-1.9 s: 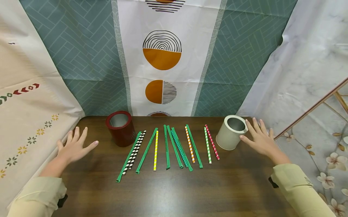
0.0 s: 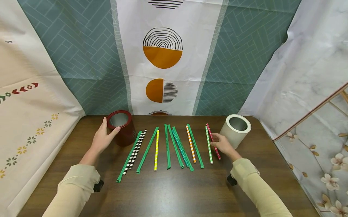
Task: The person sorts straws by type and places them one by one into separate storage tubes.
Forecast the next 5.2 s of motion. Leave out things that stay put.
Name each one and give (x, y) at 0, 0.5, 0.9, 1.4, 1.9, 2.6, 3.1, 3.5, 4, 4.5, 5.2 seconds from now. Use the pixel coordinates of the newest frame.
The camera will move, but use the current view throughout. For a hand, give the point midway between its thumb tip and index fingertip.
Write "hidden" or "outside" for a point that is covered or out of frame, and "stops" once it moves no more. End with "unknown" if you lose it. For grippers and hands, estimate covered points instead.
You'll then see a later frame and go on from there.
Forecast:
red polka-dot straw: (213, 142) (210, 143) (206, 142) (206, 143) (203, 139) (182, 120) (160, 107) (149, 101) (134, 107) (129, 114) (126, 121)
right hand: (210, 138) (208, 137) (205, 138) (204, 140) (201, 136) (180, 119) (160, 104) (147, 99) (133, 106) (126, 114) (142, 125)

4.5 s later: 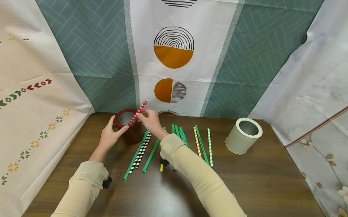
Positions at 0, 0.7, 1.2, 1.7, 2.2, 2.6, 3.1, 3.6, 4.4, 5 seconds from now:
red polka-dot straw: (137, 113) (135, 120) stops
light green and white striped straw: (210, 146) (210, 146) (210, 146) (210, 146) (210, 146) (210, 146) (214, 149) (214, 148) (209, 137) (198, 127)
right hand: (135, 114) (150, 124) (175, 127) (196, 129) (206, 132) (208, 137) (208, 141) (208, 140) (206, 129) (196, 120)

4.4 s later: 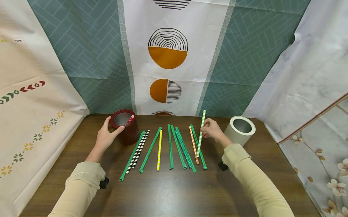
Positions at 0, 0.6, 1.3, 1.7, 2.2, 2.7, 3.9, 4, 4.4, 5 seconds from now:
light green and white striped straw: (201, 133) (191, 124) (174, 107) (162, 100) (146, 108) (140, 112) (130, 120) stops
right hand: (201, 128) (191, 119) (174, 101) (163, 96) (147, 105) (140, 109) (136, 122) (139, 122) (154, 122) (173, 124)

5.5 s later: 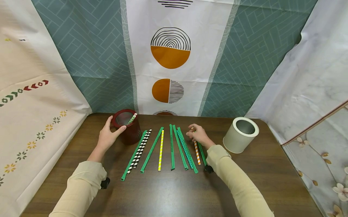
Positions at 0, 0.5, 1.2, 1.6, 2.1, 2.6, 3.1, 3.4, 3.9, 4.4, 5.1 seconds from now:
orange and white striped straw: (196, 148) (196, 148) (190, 146) (190, 146) (190, 146) (190, 137) (189, 130) (185, 124) (178, 108) (162, 105) (143, 108)
right hand: (186, 130) (191, 134) (186, 139) (185, 140) (185, 140) (188, 132) (188, 125) (186, 120) (177, 105) (163, 101) (142, 107)

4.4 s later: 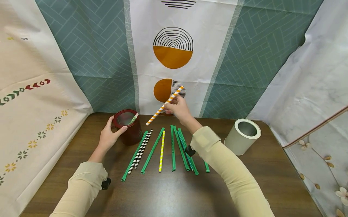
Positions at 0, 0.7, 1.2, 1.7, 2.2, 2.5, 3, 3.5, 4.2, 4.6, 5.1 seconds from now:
orange and white striped straw: (165, 105) (145, 108) (139, 113) (139, 114) (135, 119) stops
right hand: (165, 102) (144, 107) (137, 111) (137, 115) (132, 122) (135, 124) (151, 124) (165, 128) (176, 136) (179, 139) (179, 142)

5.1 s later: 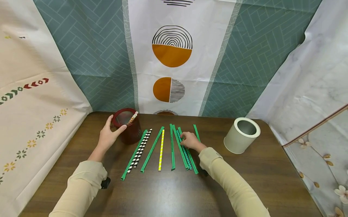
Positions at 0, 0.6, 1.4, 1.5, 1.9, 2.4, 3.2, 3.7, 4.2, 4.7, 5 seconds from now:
teal polka-dot straw: (184, 149) (186, 150) (183, 141) (182, 139) (177, 132) (170, 119) (149, 108) (142, 111) (138, 113) (135, 117) (130, 120)
right hand: (178, 141) (179, 141) (178, 132) (178, 131) (177, 126) (170, 113) (152, 105) (144, 109) (138, 112) (135, 117) (138, 119)

